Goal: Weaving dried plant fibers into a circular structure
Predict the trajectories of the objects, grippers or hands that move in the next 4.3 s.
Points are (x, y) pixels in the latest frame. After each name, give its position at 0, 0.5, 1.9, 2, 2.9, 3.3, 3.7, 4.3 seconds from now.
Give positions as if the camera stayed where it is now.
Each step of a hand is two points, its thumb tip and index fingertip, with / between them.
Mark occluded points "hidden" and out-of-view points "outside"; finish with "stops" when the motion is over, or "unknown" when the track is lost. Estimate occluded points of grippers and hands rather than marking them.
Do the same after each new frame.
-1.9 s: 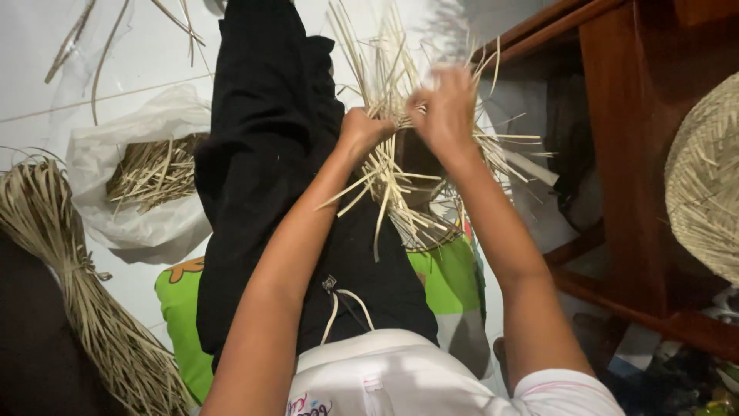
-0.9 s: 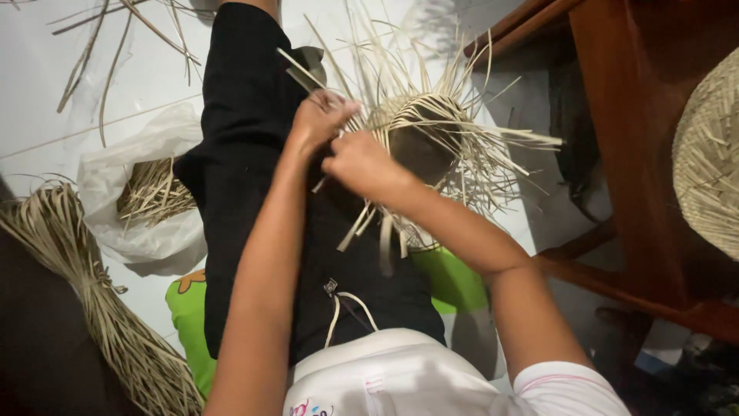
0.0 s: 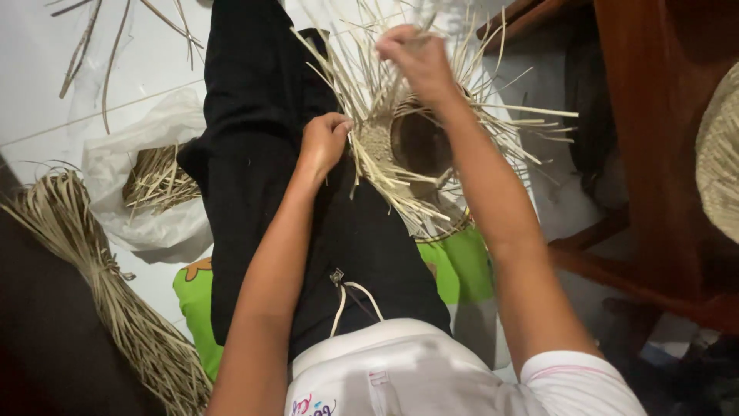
left hand: (348, 123)/(352, 125) (350, 125)/(352, 127) (342, 109)/(328, 104) (356, 114)/(360, 100) (364, 117)/(365, 116) (362, 129)/(364, 131) (359, 142)/(362, 148) (349, 113)/(332, 109)
right hand: (381, 45)/(379, 52) (368, 75)/(369, 76) (367, 118)/(367, 123) (368, 119)/(368, 121) (371, 113)/(367, 114) (369, 110)/(368, 114) (370, 111)/(369, 111) (372, 117)/(369, 113)

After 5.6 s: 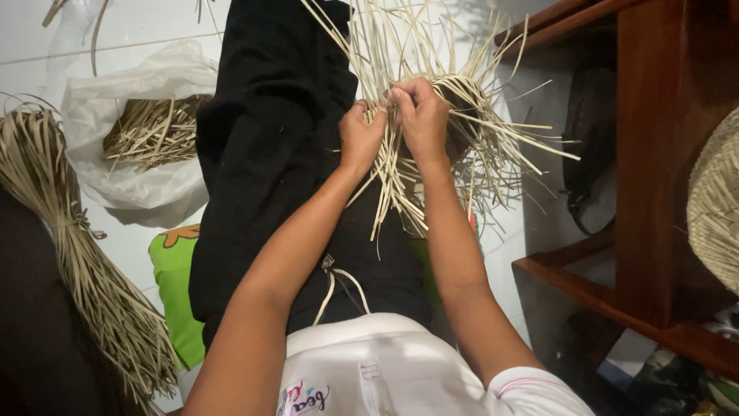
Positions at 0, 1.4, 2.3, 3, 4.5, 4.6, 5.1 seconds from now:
left hand: (383, 108)/(379, 112) (381, 117)/(357, 86) (153, 143)/(173, 133) (349, 127)/(349, 111) (361, 112)/(368, 116) stops
right hand: (395, 89)/(395, 87) (445, 70)/(446, 79) (423, 99)/(419, 84) (393, 99)/(399, 108) (369, 107)/(369, 98) (378, 75)/(381, 68) (369, 102)/(371, 95)

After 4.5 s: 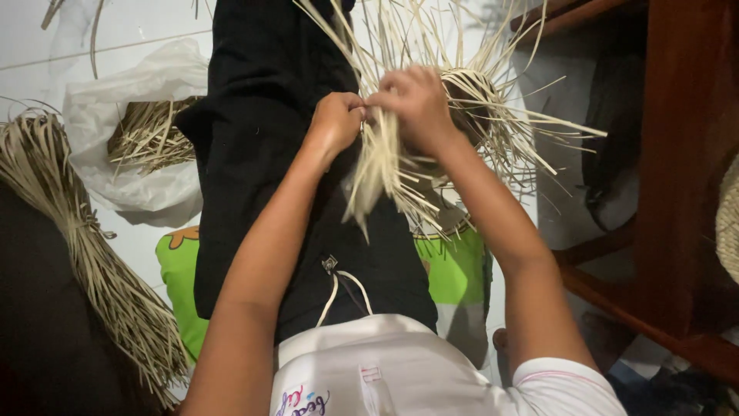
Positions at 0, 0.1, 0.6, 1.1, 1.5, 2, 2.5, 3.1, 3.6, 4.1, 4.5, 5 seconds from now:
left hand: (362, 112)/(369, 116) (363, 113)/(368, 111) (359, 115)/(366, 113) (361, 108)/(368, 102) (372, 112)/(379, 108) (366, 110)/(375, 106) (370, 108)/(371, 113) (376, 112)/(381, 112) (381, 112)/(373, 121) (375, 106)/(375, 109) (375, 108)/(383, 98) (379, 106)/(387, 101)
right hand: (367, 110)/(367, 101) (376, 77)/(379, 70) (367, 104)/(370, 97) (373, 101)/(375, 99) (374, 120)/(370, 113) (373, 99)/(378, 99) (382, 98)/(383, 101) (368, 104)/(381, 98) (390, 68)/(393, 92) (388, 105)/(388, 98) (379, 79)/(379, 86) (391, 98)/(389, 97)

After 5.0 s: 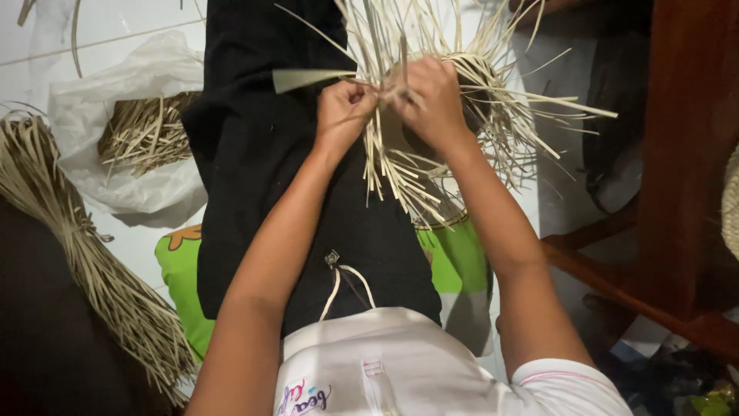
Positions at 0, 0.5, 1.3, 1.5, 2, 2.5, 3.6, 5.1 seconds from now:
left hand: (374, 97)/(382, 91) (380, 94)/(380, 96) (390, 97)/(392, 91) (389, 97)/(383, 95) (384, 87)/(387, 93) (386, 91)/(391, 88) (404, 88)/(402, 92) (413, 92)/(407, 86)
right hand: (387, 89)/(385, 88) (388, 85)/(393, 77) (403, 67)/(402, 69) (410, 20)/(405, 26) (396, 98)/(396, 88) (395, 67)/(404, 62) (412, 76)/(409, 75) (414, 75)/(429, 73)

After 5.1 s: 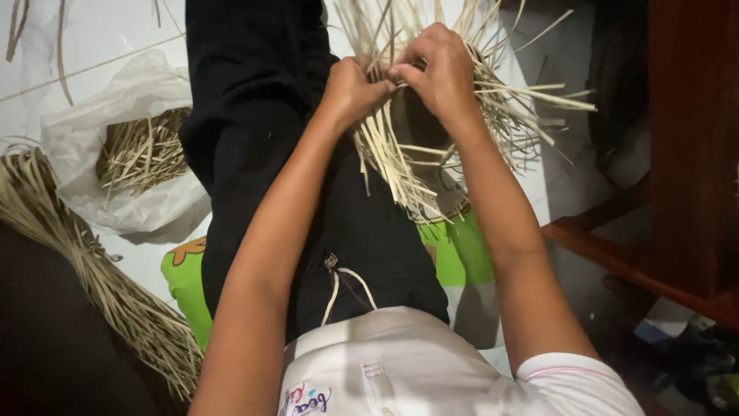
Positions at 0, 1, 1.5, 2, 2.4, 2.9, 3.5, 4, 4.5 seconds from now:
left hand: (394, 85)/(387, 80) (396, 71)/(370, 87) (391, 78)/(381, 80) (395, 74)/(385, 79) (399, 74)/(398, 66) (404, 74)/(387, 61) (368, 49)/(355, 49) (340, 100)/(337, 97) (343, 92)/(346, 87)
right hand: (390, 69)/(405, 65) (409, 83)/(406, 77) (421, 32)/(415, 25) (406, 50)/(408, 49) (401, 63)/(410, 59) (396, 73)/(411, 74) (351, 117)/(352, 116) (376, 114)/(360, 100) (349, 67)/(361, 62)

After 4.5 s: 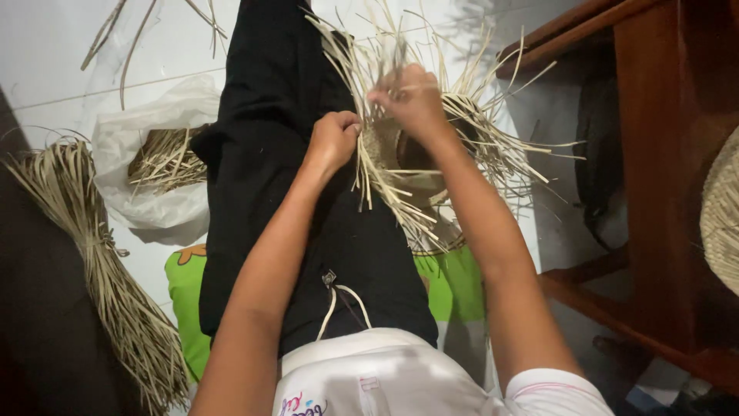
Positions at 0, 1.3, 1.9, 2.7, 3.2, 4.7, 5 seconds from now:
right hand: (371, 102)/(381, 99) (369, 129)/(372, 122) (366, 95)/(368, 97) (362, 107)/(365, 107) (363, 102)/(369, 112) (374, 97)/(369, 98) (372, 127)/(369, 118)

